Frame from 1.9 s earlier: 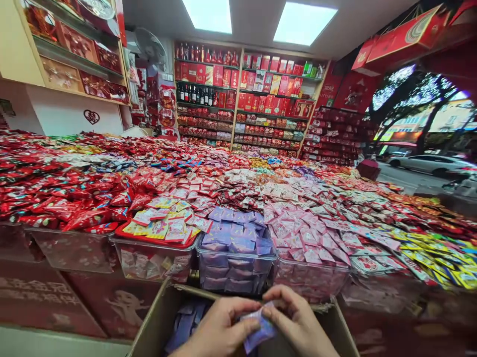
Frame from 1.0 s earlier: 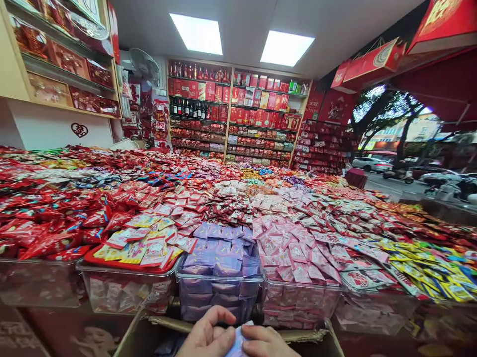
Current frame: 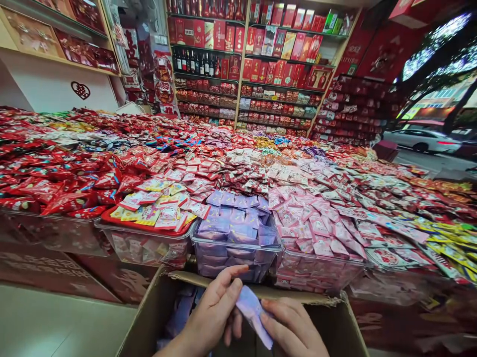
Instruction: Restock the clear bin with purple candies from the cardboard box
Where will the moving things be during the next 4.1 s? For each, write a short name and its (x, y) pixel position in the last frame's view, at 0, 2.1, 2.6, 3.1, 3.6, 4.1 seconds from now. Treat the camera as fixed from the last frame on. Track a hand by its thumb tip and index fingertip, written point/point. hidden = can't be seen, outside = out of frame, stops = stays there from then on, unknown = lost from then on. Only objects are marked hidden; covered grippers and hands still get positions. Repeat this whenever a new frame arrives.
bunch of purple candy packets: hidden hidden hidden (253, 314) (244, 323) (240, 325)
left hand: (243, 279)/(247, 272) (248, 318)/(256, 318) unknown

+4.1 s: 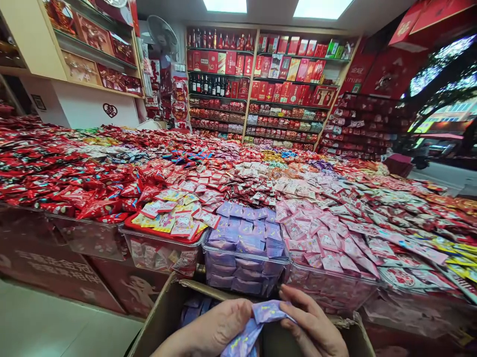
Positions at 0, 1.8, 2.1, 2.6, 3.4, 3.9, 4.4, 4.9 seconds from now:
bunch of purple candy packets: (250, 332) (246, 314) (240, 318) (237, 296) (237, 309) (236, 309) (233, 303) (236, 336)
left hand: (254, 302)/(265, 331) (249, 302)/(252, 294) (243, 294)/(243, 271) (239, 289)/(242, 281) (239, 293)/(240, 291) (237, 295)/(240, 293) (236, 294)/(229, 258) (247, 301)/(252, 314)
right hand: (286, 322)/(280, 308) (244, 216)/(242, 212) (243, 294)/(242, 295) (241, 235)/(238, 238) (213, 204)/(217, 204) (200, 209)/(204, 215) (231, 273)/(231, 269) (248, 277)/(251, 278)

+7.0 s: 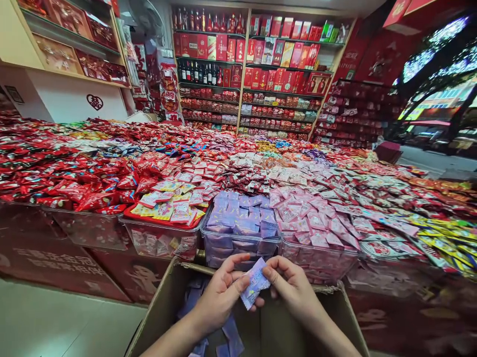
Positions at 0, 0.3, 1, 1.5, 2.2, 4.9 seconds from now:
purple candy packet: (254, 283) (256, 277) (253, 280) (265, 243) (243, 203) hidden
left hand: (253, 276)/(251, 258) (249, 272)/(248, 261) (255, 283)/(250, 254) (248, 285)/(250, 257) (251, 295)/(259, 278) (251, 283)/(244, 255)
right hand: (264, 267)/(265, 277) (265, 280)/(265, 279) (259, 280)/(261, 268) (274, 238)/(265, 229) (245, 207)/(235, 194) unknown

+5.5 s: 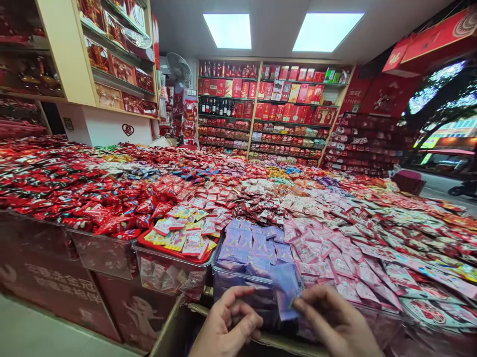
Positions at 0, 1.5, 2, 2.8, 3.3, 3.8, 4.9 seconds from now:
purple candy packet: hidden hidden (258, 295) (253, 332) (278, 245) (276, 247) hidden
left hand: (257, 317)/(255, 297) (258, 327)/(262, 325) (252, 305)/(267, 301) (253, 311)/(256, 331) (245, 300)/(260, 324) (253, 304)/(262, 326) (263, 320)/(266, 335)
right hand: (299, 283)/(303, 286) (274, 249)/(269, 250) (271, 325)/(265, 321) unknown

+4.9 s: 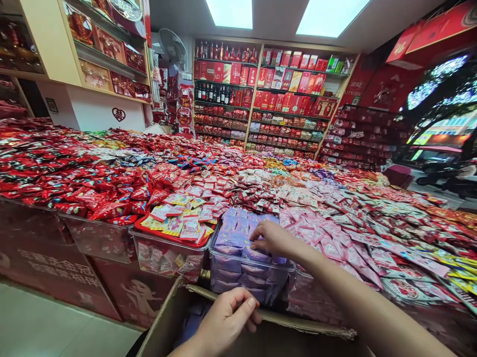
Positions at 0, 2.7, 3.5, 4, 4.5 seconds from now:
purple candy packet: hidden (265, 318) (259, 319) (251, 229) hidden
left hand: (257, 298)/(259, 310) (258, 308)/(264, 292) (265, 311)/(264, 313) (252, 309)/(256, 312) (252, 311)/(257, 314)
right hand: (252, 247)/(250, 242) (261, 322)/(255, 311) (272, 315)/(266, 319) (256, 227)/(257, 225) (240, 234)/(235, 237)

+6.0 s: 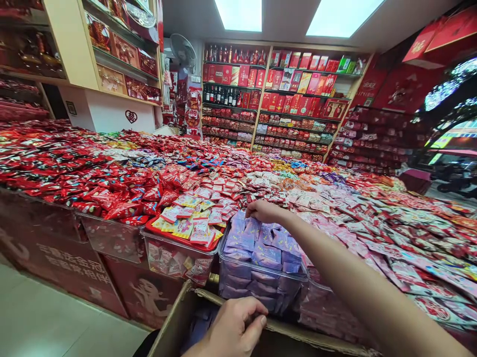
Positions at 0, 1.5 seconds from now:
left hand: (263, 320)/(268, 321) (268, 306)/(274, 306)
right hand: (254, 216)/(247, 218) (279, 344)/(274, 336)

